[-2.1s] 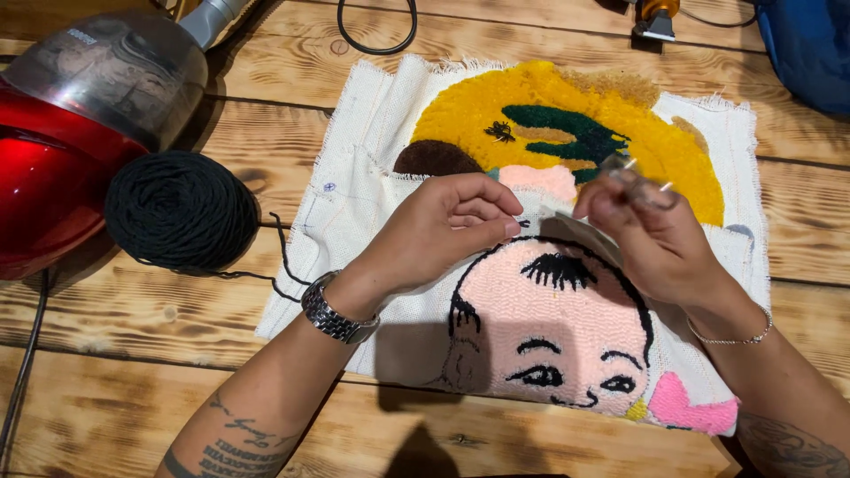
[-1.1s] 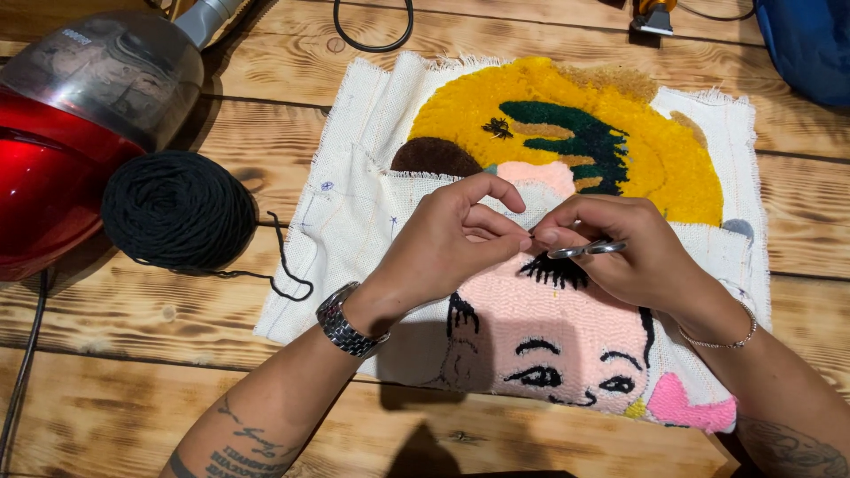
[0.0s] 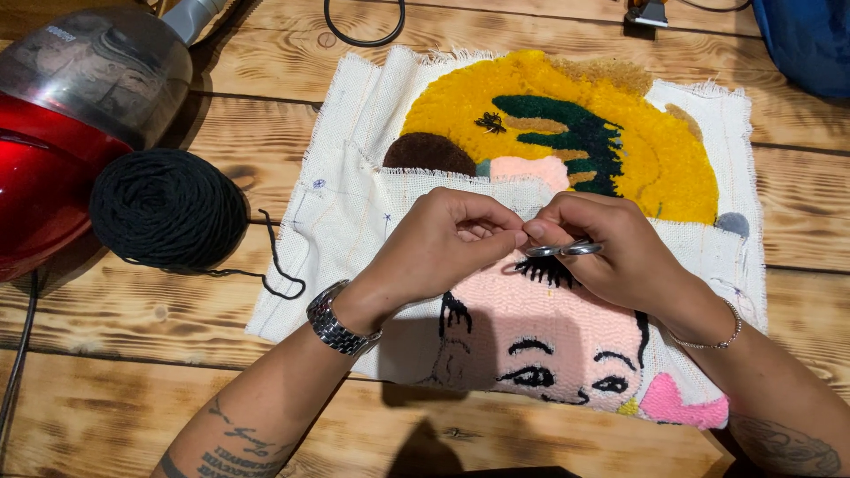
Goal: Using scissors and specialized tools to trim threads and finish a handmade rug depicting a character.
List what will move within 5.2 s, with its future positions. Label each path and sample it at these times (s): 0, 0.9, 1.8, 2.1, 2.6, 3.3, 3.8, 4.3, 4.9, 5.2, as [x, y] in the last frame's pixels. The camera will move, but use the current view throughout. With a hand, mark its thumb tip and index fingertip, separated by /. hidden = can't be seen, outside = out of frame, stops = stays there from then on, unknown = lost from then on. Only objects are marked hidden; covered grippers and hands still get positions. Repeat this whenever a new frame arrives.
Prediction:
small steel scissors: [558, 250] [582, 176] [562, 201] [561, 203] [565, 199] [578, 188] [707, 202] [634, 278] [610, 276] [603, 274]
white cloth with tufted baby face: [534, 316] [532, 310] [528, 310] [528, 310] [529, 308] [526, 310] [531, 305] [525, 302] stops
left hand: [519, 238]/[525, 238] [481, 248]/[475, 244] [481, 246]/[475, 239] [480, 248]/[477, 241] [479, 252]/[477, 244] [473, 224]/[461, 195] [490, 198]/[510, 202] [491, 231]/[507, 189] [483, 229]/[482, 190] [488, 228]/[481, 192]
right hand: [535, 232]/[539, 237] [545, 208]/[545, 202] [521, 232]/[520, 232] [517, 236]/[520, 235] [523, 229]/[522, 229] [535, 226]/[531, 223] [619, 235]/[632, 212] [555, 269]/[571, 258] [537, 269]/[536, 254] [531, 268]/[530, 249]

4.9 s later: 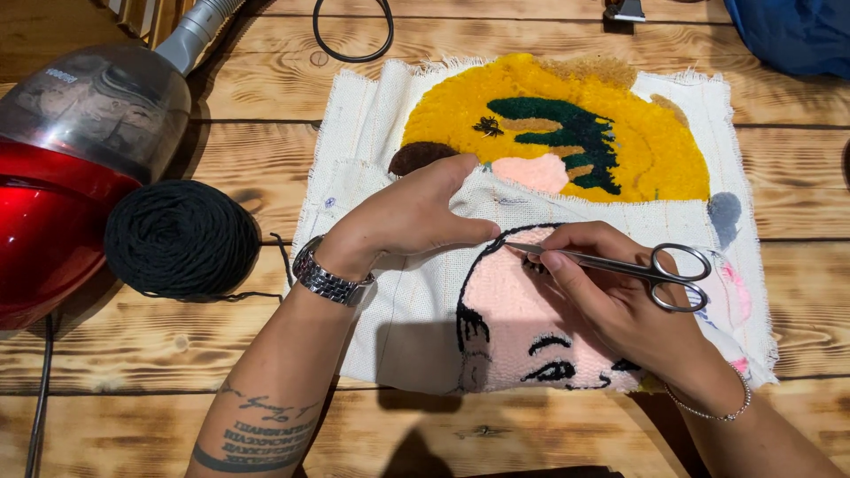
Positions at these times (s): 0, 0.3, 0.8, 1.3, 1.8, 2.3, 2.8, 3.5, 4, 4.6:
small steel scissors: [624, 268] [618, 267] [618, 269] [600, 273] [587, 282] [597, 281] [568, 336] [565, 390] [573, 384] [591, 335]
white cloth with tufted baby face: [539, 300] [539, 300] [538, 299] [538, 300] [537, 301] [537, 300] [530, 312] [535, 312] [537, 309] [524, 310]
left hand: [497, 233]/[491, 195] [502, 232]/[490, 196] [495, 241]/[495, 192] [493, 234]/[490, 186] [497, 228]/[489, 178] [494, 217]/[488, 161] [510, 258]/[516, 241] [501, 369]/[513, 331] [496, 336]/[507, 309] [459, 198]/[468, 184]
right hand: [554, 267]/[549, 252] [547, 267]/[543, 248] [550, 266]/[547, 248] [534, 267]/[533, 246] [528, 275]/[531, 247] [538, 289]/[528, 257] [530, 326]/[519, 278] [556, 365]/[557, 342] [546, 359]/[539, 327] [547, 322]/[523, 286]

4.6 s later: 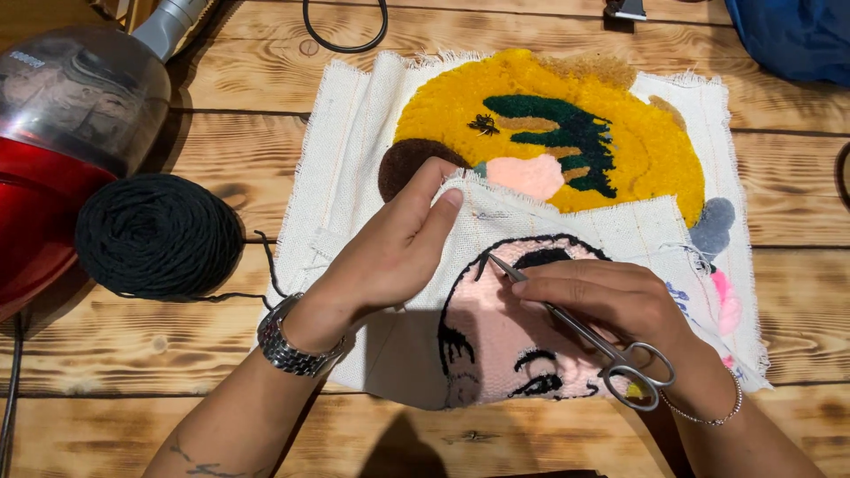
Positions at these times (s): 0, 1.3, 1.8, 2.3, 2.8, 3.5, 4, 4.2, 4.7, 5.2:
small steel scissors: [592, 339] [593, 301] [599, 297] [585, 304] [634, 285] [579, 217] [635, 221] [624, 270] [610, 272] [589, 278]
left hand: [461, 195]/[470, 180] [456, 192]/[465, 182] [478, 235]/[476, 232] [478, 237]/[477, 232] [475, 223]/[480, 215] [478, 226]/[489, 216] [476, 221]/[487, 212] [478, 218]/[485, 207] [479, 219]/[474, 212] [479, 219]/[477, 217]
right hand: [548, 325]/[524, 287] [514, 298]/[502, 267] [524, 285]/[509, 265] [507, 296]/[493, 269] [550, 270]/[536, 265] [525, 260]/[516, 246] [609, 223]/[555, 244] [568, 259]/[543, 255] [548, 271]/[539, 252] [528, 277]/[520, 256]

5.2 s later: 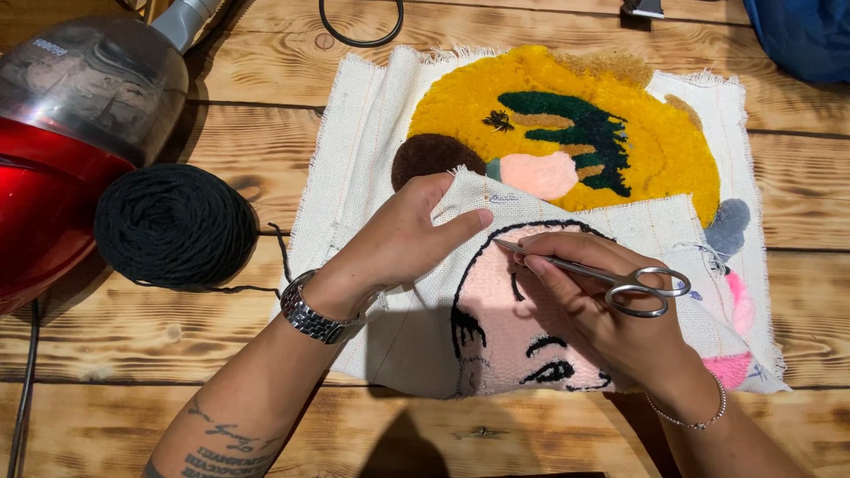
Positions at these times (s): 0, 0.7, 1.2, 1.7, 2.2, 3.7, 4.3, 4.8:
small steel scissors: [600, 275] [583, 287] [579, 286] [583, 279] [589, 275] [527, 230] [618, 225] [610, 231]
right hand: [539, 274]/[531, 252] [525, 275]/[519, 249] [520, 274]/[518, 250] [528, 274]/[524, 249] [529, 274]/[520, 248] [525, 259]/[520, 239] [572, 236]/[561, 235] [557, 243]/[548, 235]

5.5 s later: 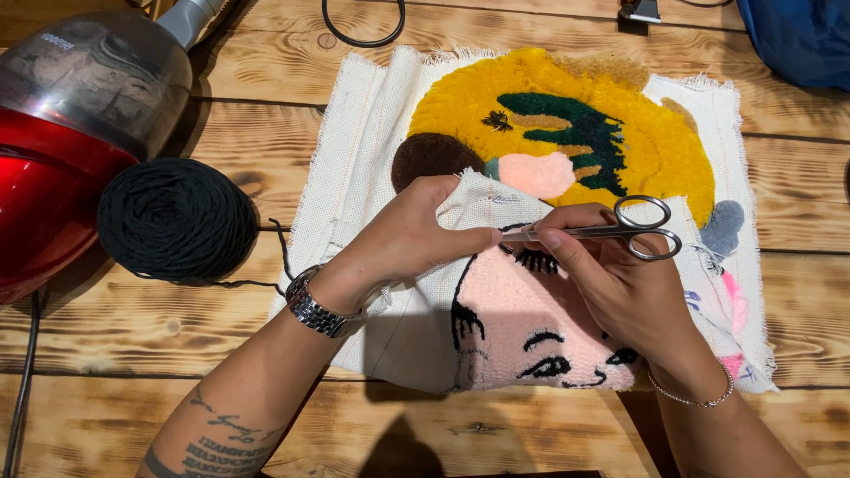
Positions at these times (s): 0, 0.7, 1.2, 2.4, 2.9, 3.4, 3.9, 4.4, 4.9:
small steel scissors: [604, 232] [603, 230] [594, 237] [611, 231] [615, 227] [613, 224] [800, 150] [711, 190] [724, 208]
white cloth with tufted baby face: [534, 300] [535, 299] [536, 302] [537, 299] [537, 300] [538, 299] [561, 303] [538, 296] [544, 301]
left hand: [495, 230]/[498, 211] [492, 232]/[495, 214] [495, 233]/[501, 221] [493, 224]/[498, 214] [493, 225]/[500, 216] [495, 223]/[503, 216] [496, 221]/[504, 214] [476, 218]/[479, 224] [470, 225]/[471, 222]
right hand: [553, 240]/[542, 230] [554, 237]/[543, 229] [538, 252]/[539, 237] [552, 242]/[546, 233] [553, 242]/[550, 229] [554, 240]/[552, 230] [758, 157]/[725, 176] [707, 204]/[708, 199] outside

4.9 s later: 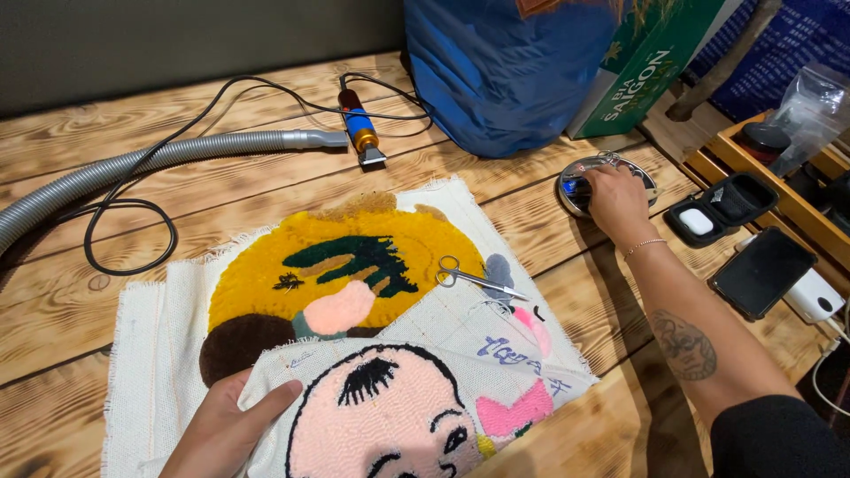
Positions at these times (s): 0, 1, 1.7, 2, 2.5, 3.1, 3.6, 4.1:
white cloth with tufted baby face: [396, 412] [396, 409] [391, 417] [387, 414] stops
wooden-handled needle tool: [605, 173] [638, 141] [376, 306] [371, 307] [384, 320] [450, 254] [457, 256] [481, 246]
left hand: [296, 381]/[304, 373] [304, 383]/[314, 376] [301, 379]/[315, 365] [302, 370]/[317, 355] stops
right hand: [594, 185]/[586, 172] [640, 130]/[640, 122] [376, 291]/[375, 308] [359, 322]/[358, 323] [362, 348]/[359, 344] [445, 257]/[430, 273] [477, 238]/[456, 251] [479, 241]/[458, 250]

